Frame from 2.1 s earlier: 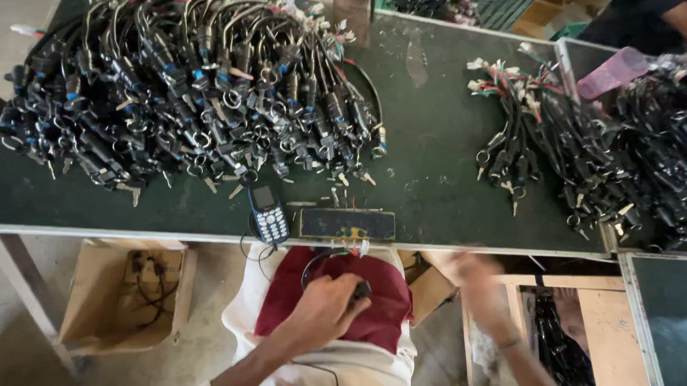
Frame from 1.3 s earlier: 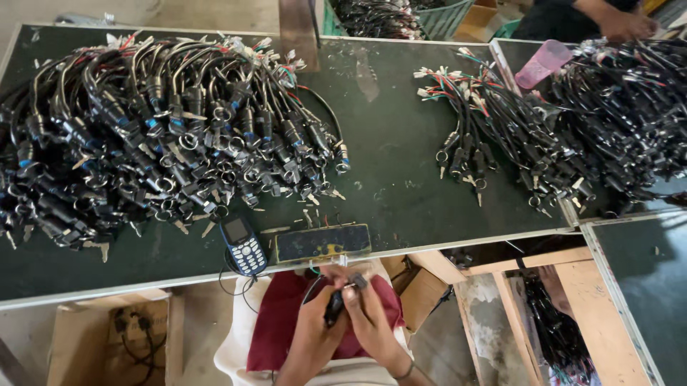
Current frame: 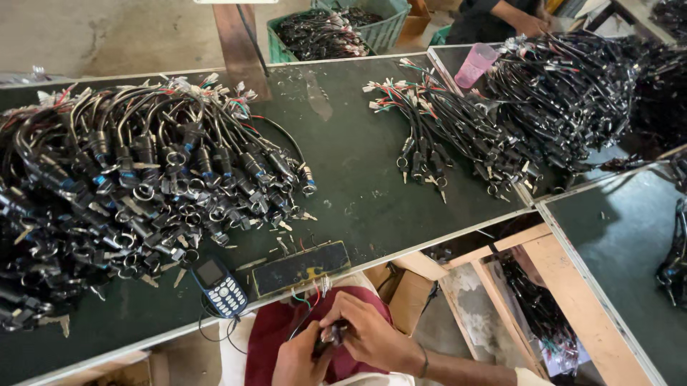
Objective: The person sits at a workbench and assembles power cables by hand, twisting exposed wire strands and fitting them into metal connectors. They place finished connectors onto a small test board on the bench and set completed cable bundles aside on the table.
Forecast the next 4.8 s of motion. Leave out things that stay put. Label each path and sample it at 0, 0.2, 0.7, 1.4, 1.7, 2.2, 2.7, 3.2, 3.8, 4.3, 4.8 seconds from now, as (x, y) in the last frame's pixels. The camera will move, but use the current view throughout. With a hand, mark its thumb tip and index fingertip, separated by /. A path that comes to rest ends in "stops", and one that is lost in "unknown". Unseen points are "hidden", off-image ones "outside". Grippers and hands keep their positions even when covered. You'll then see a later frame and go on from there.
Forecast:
black ignition switch cable with white connectors: (321, 339) (302, 304) outside hidden hidden hidden hidden hidden hidden hidden hidden
black-headed keys on a ring: (337, 331) (344, 274) hidden hidden hidden hidden hidden hidden hidden hidden hidden
black ignition switch cable with white connectors: hidden hidden hidden hidden (404, 25) (340, 24) (285, 64) (277, 49) (247, 22) (270, 17) (271, 9)
small bunch of black switch cables with keys: (420, 140) (420, 140) (420, 140) (420, 140) (391, 28) outside stops
left hand: (335, 342)/(326, 327) (350, 311)/(344, 294) outside (251, 154)/(267, 138) (291, 223)/(307, 215) (270, 96)/(260, 72) (277, 53)/(302, 63) (281, 58)/(298, 73) outside/(257, 5) (262, 2)/(280, 17) (266, 17)/(276, 37)
right hand: (334, 329)/(332, 320) (338, 292)/(346, 290) (351, 208)/(348, 209) outside (382, 32)/(405, 24) (332, 71)/(332, 69) (372, 169)/(372, 167) (288, 9)/(283, 19) (294, 15)/(283, 31) (270, 6)/(268, 9) outside

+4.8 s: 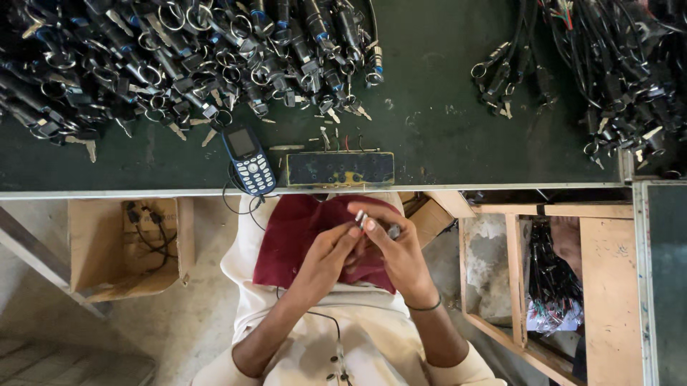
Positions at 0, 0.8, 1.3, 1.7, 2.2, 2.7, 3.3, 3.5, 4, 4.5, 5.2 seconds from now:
black ignition switch cable with white connectors: (363, 238) (358, 243) (352, 242) (346, 245) (343, 250) (344, 253) (339, 244) (325, 239) (330, 228) (325, 225) (320, 225)
left hand: (357, 230)/(360, 251) (359, 239)/(360, 251) (353, 239)/(359, 244) (345, 236)/(346, 252) (337, 241)/(337, 250) (342, 243)/(343, 257) (340, 236)/(343, 245) (331, 217)/(340, 224) (334, 186)/(339, 195) (330, 181)/(334, 190) (327, 180)/(331, 189)
right hand: (366, 225)/(356, 212) (369, 228)/(364, 228) (360, 226)/(353, 227) (356, 226)/(348, 219) (349, 233)/(347, 237) (352, 232)/(356, 239) (348, 229)/(343, 227) (366, 222)/(352, 201) (371, 200)/(357, 213) (342, 181)/(340, 201) (344, 179)/(342, 202)

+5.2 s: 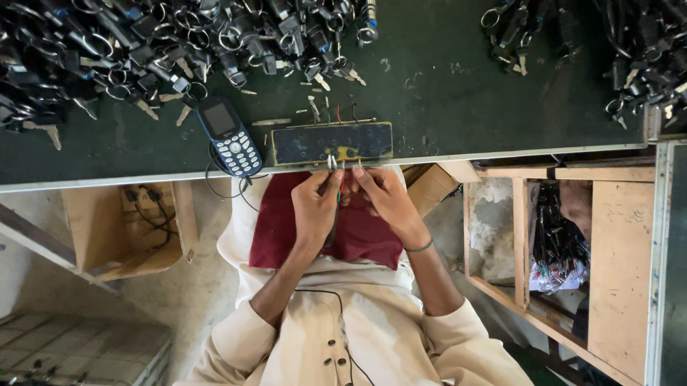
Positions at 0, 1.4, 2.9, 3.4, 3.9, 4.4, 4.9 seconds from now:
black ignition switch cable with white connectors: (336, 217) (335, 220) (333, 214) (325, 200) (320, 187) (361, 197) (351, 204)
black-headed keys on a ring: hidden hidden hidden hidden hidden (362, 203) (408, 207)
left hand: (342, 171)/(345, 180) (320, 173)/(325, 188) (321, 179)/(329, 205) (329, 168)/(345, 172) (324, 151)/(337, 159) (357, 195)/(349, 183) (375, 220)/(389, 194)
right hand: (358, 169)/(356, 192) (345, 168)/(342, 173) (333, 166)/(336, 172) (374, 211)/(368, 196) (331, 199)/(323, 180) (382, 213)/(389, 203) (403, 211)/(405, 209)

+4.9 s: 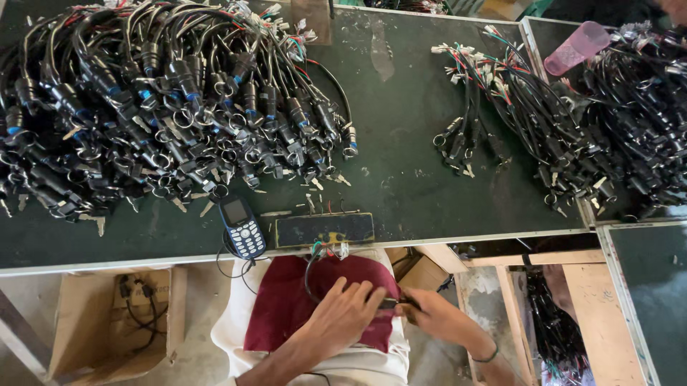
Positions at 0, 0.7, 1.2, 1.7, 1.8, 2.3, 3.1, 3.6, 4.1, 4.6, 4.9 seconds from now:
black ignition switch cable with white connectors: (349, 300) (347, 300) (349, 307) (337, 306) (337, 306) (331, 313) (318, 133) (296, 120) (300, 107) (288, 115) (276, 137)
black-headed keys on a ring: (399, 303) (425, 287) (423, 268) (405, 272) (399, 280) (380, 298) hidden hidden hidden hidden hidden
left hand: (371, 315)/(381, 290) (397, 306)/(386, 292) (396, 315)/(389, 293) (379, 309)/(374, 287) (380, 310)/(374, 288) (368, 315)/(365, 302) (321, 156)/(334, 137) (269, 195)/(297, 149) (278, 136)/(274, 113) (277, 156)/(278, 127) (248, 152)/(253, 116)
right hand: (396, 307)/(397, 306) (455, 301)/(443, 290) (436, 280)/(428, 248) (411, 302)/(397, 269) (410, 304)/(393, 274) (393, 309)/(379, 287) (534, 258)/(525, 239) (484, 172)/(476, 171) (311, 119)/(313, 132) (292, 120)/(304, 117) (270, 154)/(289, 149)

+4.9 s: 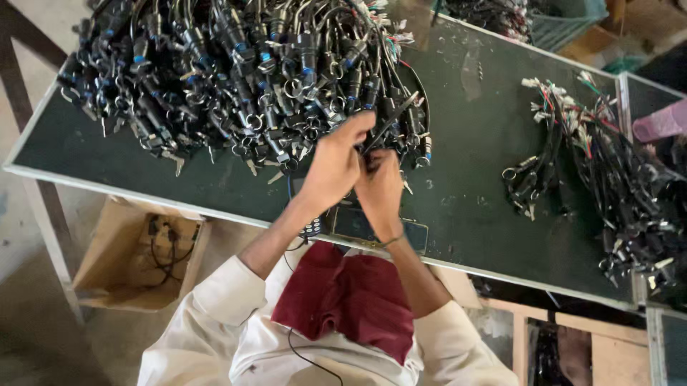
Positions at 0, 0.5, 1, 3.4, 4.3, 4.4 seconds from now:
black ignition switch cable with white connectors: (376, 139) (386, 151) hidden hidden hidden hidden
small bunch of black switch cables with keys: (543, 159) (543, 159) (543, 159) (543, 159) (525, 173) (527, 174)
left hand: (350, 148)/(369, 117) (284, 108)/(299, 87) (328, 2)/outside unknown
right hand: (361, 152)/(379, 152) (376, 159)/(388, 153) (378, 75)/(383, 64) (405, 27)/(411, 7) (527, 175)/(538, 179) (537, 167)/(563, 168)

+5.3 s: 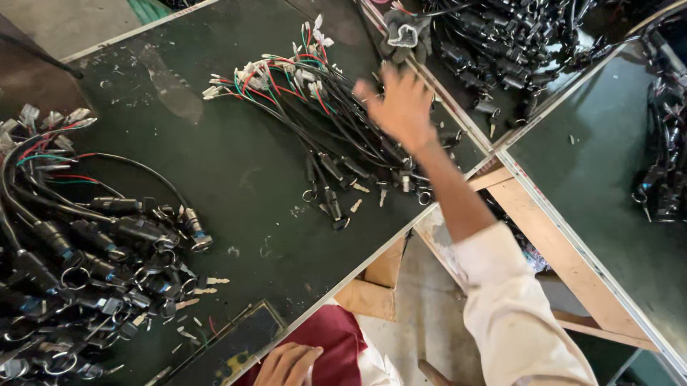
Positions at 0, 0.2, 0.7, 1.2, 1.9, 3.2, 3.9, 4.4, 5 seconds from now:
black ignition switch cable with white connectors: (376, 48) (383, 57) (396, 105) (404, 129) (398, 190) outside outside outside outside
left hand: (307, 355)/(316, 348) (307, 360)/(318, 349) outside/(304, 370) outside outside outside outside outside outside
right hand: (357, 84)/(389, 59) (368, 57)/(392, 41) (396, 112)/(400, 98) (394, 129)/(407, 124) (403, 226)/(380, 223) outside outside outside outside

